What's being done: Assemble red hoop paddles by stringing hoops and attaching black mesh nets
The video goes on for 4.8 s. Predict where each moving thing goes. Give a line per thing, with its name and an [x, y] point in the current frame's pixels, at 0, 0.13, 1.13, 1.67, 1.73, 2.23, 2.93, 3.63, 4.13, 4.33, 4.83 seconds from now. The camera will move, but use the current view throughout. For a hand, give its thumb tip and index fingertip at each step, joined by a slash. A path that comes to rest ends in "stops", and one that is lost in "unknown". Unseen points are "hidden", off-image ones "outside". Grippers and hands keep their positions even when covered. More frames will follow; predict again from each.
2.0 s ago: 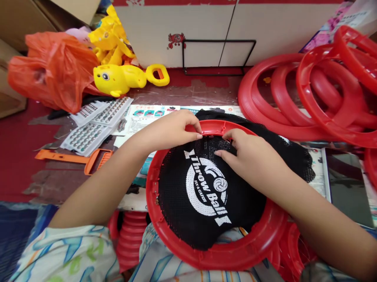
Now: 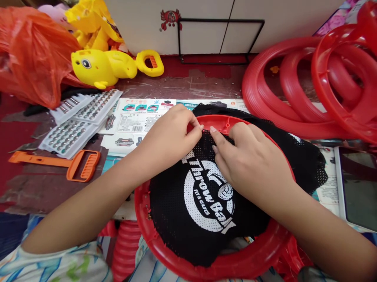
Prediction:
left hand: [197, 125]/[195, 132] [197, 125]/[196, 131] [206, 134]/[218, 129] [205, 136]/[217, 128] [205, 136]/[218, 129] [204, 136]/[215, 127] [199, 129]/[203, 105] [222, 134]/[224, 132] [222, 124]/[217, 129] [222, 124]/[217, 128] [221, 121]/[216, 127]
right hand: [217, 147]/[215, 132] [220, 144]/[216, 132] [237, 126]/[229, 121] [237, 122]/[230, 121] [237, 122]/[230, 121] [236, 127]/[226, 125] [236, 156]/[234, 148] [238, 142]/[223, 140] [243, 138]/[231, 135] [243, 137]/[230, 132] [240, 134]/[228, 133]

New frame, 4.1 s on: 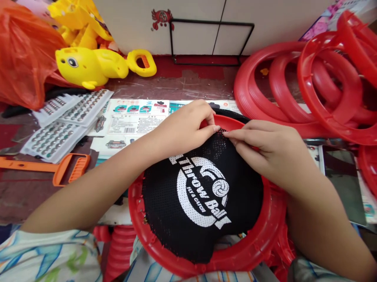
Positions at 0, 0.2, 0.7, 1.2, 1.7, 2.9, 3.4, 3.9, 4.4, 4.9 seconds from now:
red plastic hoop: [207, 196] [207, 195] [207, 195] [209, 198] [199, 198] [201, 196] [201, 195] [200, 196] stops
black Throw Ball mesh net: [203, 192] [202, 191] [203, 192] [203, 193] [191, 198] [193, 195] [192, 193] [192, 193] [192, 194] [190, 197]
left hand: [214, 125]/[209, 130] [214, 125]/[210, 129] [213, 122]/[208, 127] [211, 121]/[208, 126] [210, 119]/[194, 128] [206, 134]/[209, 132] [208, 124]/[204, 127] [206, 122]/[202, 126] [204, 124]/[202, 128] [213, 132]/[208, 135]
right hand: [234, 138]/[223, 135] [234, 137]/[222, 132] [232, 135]/[221, 134] [230, 136]/[218, 133] [219, 155]/[222, 161] [226, 144]/[217, 143] [224, 142]/[211, 135] [224, 141]/[210, 133] [225, 142]/[213, 136] [230, 136]/[220, 125]

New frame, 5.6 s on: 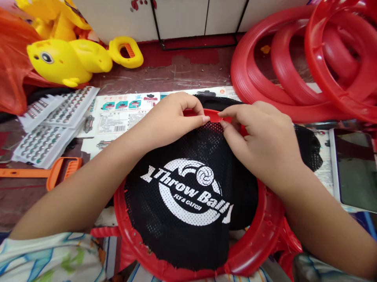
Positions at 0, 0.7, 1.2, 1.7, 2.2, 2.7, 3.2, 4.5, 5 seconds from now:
red plastic hoop: [199, 196] [192, 194] [189, 195] [198, 195] [199, 191] [200, 191] [203, 194] [201, 196] [201, 193]
left hand: [207, 117]/[200, 122] [196, 118]/[192, 120] [186, 123]/[185, 118] [206, 128]/[207, 122] [205, 114]/[198, 118] [205, 114]/[198, 119] [202, 115]/[196, 121] [196, 113]/[198, 113] [217, 122]/[216, 123]
right hand: [229, 119]/[220, 114] [224, 146]/[235, 149] [217, 153]/[227, 154] [237, 142]/[221, 137] [230, 128]/[214, 122] [226, 130]/[213, 121] [232, 128]/[216, 118] [239, 127]/[225, 114] [238, 126]/[224, 118]

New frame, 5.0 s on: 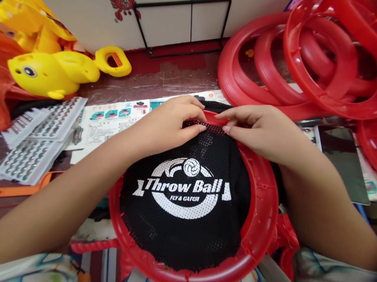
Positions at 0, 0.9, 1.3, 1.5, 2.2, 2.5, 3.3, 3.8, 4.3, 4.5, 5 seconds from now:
red plastic hoop: [194, 197] [198, 200] [186, 190] [191, 197] [199, 199] [198, 198] [200, 201] stops
black Throw Ball mesh net: [184, 191] [186, 191] [178, 187] [182, 195] [189, 197] stops
left hand: [205, 126]/[206, 127] [203, 123]/[201, 129] [179, 113]/[174, 118] [156, 124]/[152, 129] [182, 127]/[180, 128] [180, 118]/[177, 124] [179, 119]/[178, 127] [188, 120]/[193, 123] [193, 122]/[190, 129] [194, 124]/[192, 129] [195, 126]/[195, 130]
right hand: [226, 129]/[213, 121] [226, 128]/[214, 122] [236, 122]/[232, 131] [218, 146]/[219, 148] [220, 135]/[218, 142] [219, 127]/[218, 134] [223, 125]/[224, 134] [225, 124]/[226, 134] [228, 126]/[227, 137] stops

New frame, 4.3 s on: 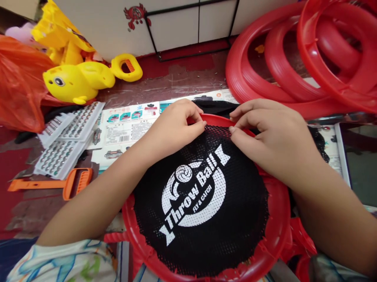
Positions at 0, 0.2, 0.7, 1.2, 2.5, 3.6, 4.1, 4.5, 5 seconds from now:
red plastic hoop: [206, 201] [207, 200] [206, 201] [206, 203] [198, 192] [206, 199] stops
black Throw Ball mesh net: [198, 196] [199, 195] [198, 195] [198, 197] [194, 189] [201, 194] stops
left hand: [201, 123]/[198, 130] [202, 124]/[200, 129] [203, 126]/[203, 130] [209, 127]/[212, 128] [187, 123]/[186, 125] [204, 122]/[205, 126] [204, 119]/[202, 125] [202, 122]/[201, 128] [205, 121]/[200, 130]
right hand: [237, 126]/[236, 137] [239, 129]/[237, 140] [238, 128]/[235, 140] [237, 128]/[235, 140] [236, 129]/[234, 132] [220, 136]/[217, 128] [227, 123]/[226, 134] [225, 123]/[226, 133] [229, 125]/[234, 138]

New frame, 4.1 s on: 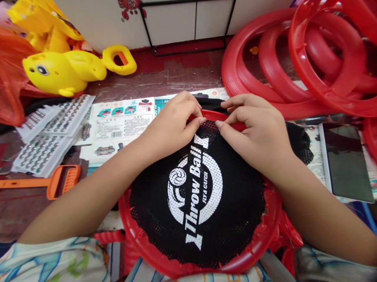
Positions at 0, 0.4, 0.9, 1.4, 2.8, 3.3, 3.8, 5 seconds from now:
red plastic hoop: [200, 194] [201, 195] [201, 195] [202, 195] [203, 196] [205, 193] [207, 193] [197, 199]
left hand: [200, 116]/[198, 121] [198, 118]/[197, 124] [201, 117]/[196, 126] [201, 117]/[198, 125] [198, 120]/[196, 120] [192, 113]/[198, 116] [189, 122]/[192, 127] [136, 182]/[119, 152]
right hand: [222, 120]/[222, 131] [220, 120]/[222, 130] [224, 122]/[229, 134] [224, 121]/[232, 132] [230, 129]/[238, 137] [227, 122]/[222, 126] [225, 118]/[226, 136] [237, 110]/[241, 119]

